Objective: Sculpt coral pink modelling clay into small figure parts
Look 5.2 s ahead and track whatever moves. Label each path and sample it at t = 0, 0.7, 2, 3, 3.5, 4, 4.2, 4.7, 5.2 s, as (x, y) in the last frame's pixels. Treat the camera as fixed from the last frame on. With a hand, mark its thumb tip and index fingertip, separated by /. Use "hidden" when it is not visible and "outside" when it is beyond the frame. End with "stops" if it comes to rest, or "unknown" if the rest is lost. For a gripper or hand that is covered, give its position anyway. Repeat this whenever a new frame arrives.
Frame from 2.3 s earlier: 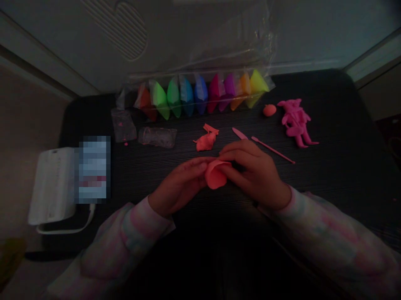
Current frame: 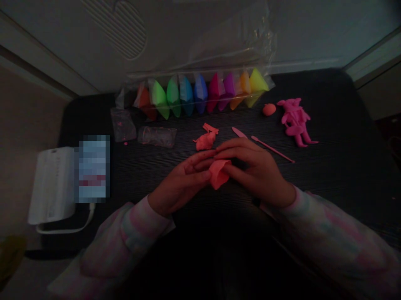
left hand: (213, 175)/(218, 152) (213, 170)/(220, 156) (215, 173)/(218, 154) (215, 170)/(219, 159) (212, 168)/(219, 159) (215, 171)/(219, 159) (215, 174)/(219, 157) (214, 172)/(218, 160) (214, 175)/(216, 153)

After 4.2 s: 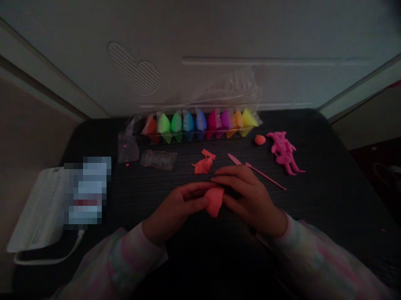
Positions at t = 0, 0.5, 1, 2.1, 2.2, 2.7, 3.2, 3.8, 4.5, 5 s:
coral pink clay bowl-shaped piece: (214, 201) (213, 201) (213, 200) (215, 199) (215, 200) (215, 201) (214, 200) (214, 200) (212, 201) (202, 186)
left hand: (213, 202)/(217, 184) (211, 198)/(215, 187) (211, 202)/(214, 180) (211, 195)/(214, 187) (211, 196)/(215, 187) (209, 197)/(214, 184) (208, 193)/(212, 180) (206, 193)/(212, 182) (204, 186)/(215, 188) (196, 178)/(206, 173)
right hand: (219, 190)/(212, 184) (219, 190)/(211, 186) (219, 190)/(212, 186) (218, 190)/(212, 185) (218, 190)/(213, 187) (217, 191)/(212, 189) (216, 191)/(212, 186) (218, 188)/(212, 188) (220, 186)/(214, 187) (218, 197)/(215, 161)

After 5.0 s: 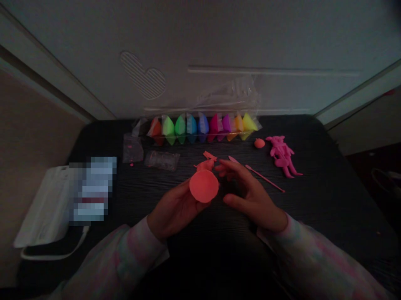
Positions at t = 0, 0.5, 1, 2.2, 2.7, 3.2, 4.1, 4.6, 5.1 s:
coral pink clay bowl-shaped piece: (204, 186) (210, 194) (208, 188) (214, 191) (215, 193) (215, 194) (214, 191) (215, 195) (217, 195)
left hand: (199, 178)/(209, 174) (201, 182)/(213, 182) (196, 179)/(207, 175) (205, 190)/(210, 178) (207, 193)/(211, 180) (208, 193)/(211, 180) (206, 192)/(209, 178) (208, 194)/(211, 180) (211, 198)/(213, 181)
right hand: (220, 196)/(218, 162) (209, 213)/(206, 180) (228, 179)/(219, 178) (224, 181)/(216, 182) (221, 183)/(218, 184) (222, 183)/(220, 186) (223, 182)/(219, 182) (221, 183)/(218, 185) (221, 186)/(218, 189)

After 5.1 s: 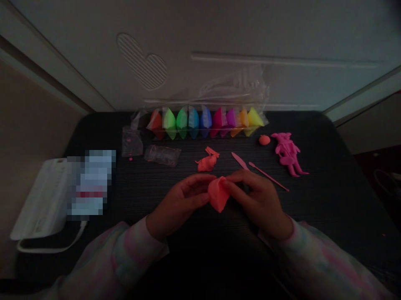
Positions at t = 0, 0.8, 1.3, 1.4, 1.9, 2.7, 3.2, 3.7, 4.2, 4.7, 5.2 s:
coral pink clay bowl-shaped piece: (219, 193) (217, 198) (218, 204) (218, 204) (221, 203) (218, 196) (217, 196) (219, 197) (218, 195) (217, 197) (219, 198)
left hand: (213, 196)/(215, 178) (216, 197)/(223, 188) (218, 209)/(223, 190) (219, 209)/(223, 188) (216, 207)/(220, 181) (216, 196)/(217, 183) (214, 195)/(216, 184) (215, 198)/(216, 181) (214, 197)/(216, 179) (215, 199)/(218, 183) (214, 201)/(217, 178)
right hand: (223, 184)/(220, 187) (220, 194)/(213, 186) (221, 195)/(212, 190) (222, 194)/(213, 193) (223, 193)/(215, 192) (223, 191)/(217, 187) (223, 188)/(217, 186) (224, 189)/(219, 188) (224, 186)/(217, 181) (222, 191)/(215, 182) (223, 190)/(215, 183)

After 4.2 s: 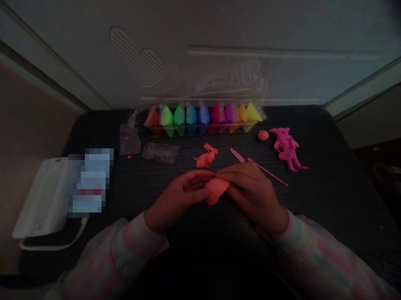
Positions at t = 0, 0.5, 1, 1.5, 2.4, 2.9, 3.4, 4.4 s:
coral pink clay bowl-shaped piece: (216, 191) (215, 193) (217, 194) (217, 193) (215, 192) (216, 192) (210, 195) (203, 191)
left hand: (213, 193)/(214, 175) (214, 195)/(216, 179) (212, 197)/(215, 174) (215, 199)/(217, 179) (216, 196)/(217, 180) (214, 195)/(215, 174) (197, 173)/(201, 168) (196, 208)/(207, 194)
right hand: (222, 182)/(215, 177) (220, 187)/(214, 178) (221, 186)/(213, 179) (221, 188)/(213, 179) (221, 186)/(214, 180) (220, 183)/(214, 177) (212, 186)/(214, 190) (219, 205)/(203, 191)

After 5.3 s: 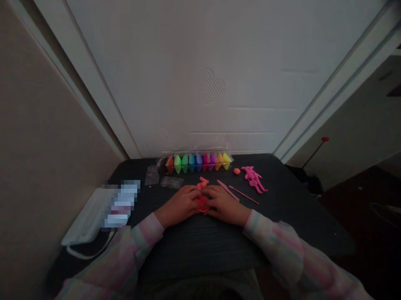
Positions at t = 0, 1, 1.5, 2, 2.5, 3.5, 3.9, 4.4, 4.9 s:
coral pink clay bowl-shaped piece: (202, 204) (202, 217) (203, 221) (204, 216) (203, 217) (203, 220) (204, 220) (204, 216) (204, 217)
left hand: (201, 210)/(203, 210) (200, 219)/(201, 221) (201, 223)/(201, 223) (200, 215)/(201, 219) (202, 213)/(202, 219) (203, 213)/(199, 225) (203, 214)/(199, 223) (205, 222)/(200, 222) (202, 220)/(200, 219)
right hand: (203, 214)/(201, 209) (205, 218)/(205, 224) (204, 219)/(206, 226) (206, 210)/(209, 219) (205, 213)/(208, 222) (204, 217)/(208, 224) (205, 216)/(208, 224) (204, 214)/(206, 221) (205, 220)/(204, 219)

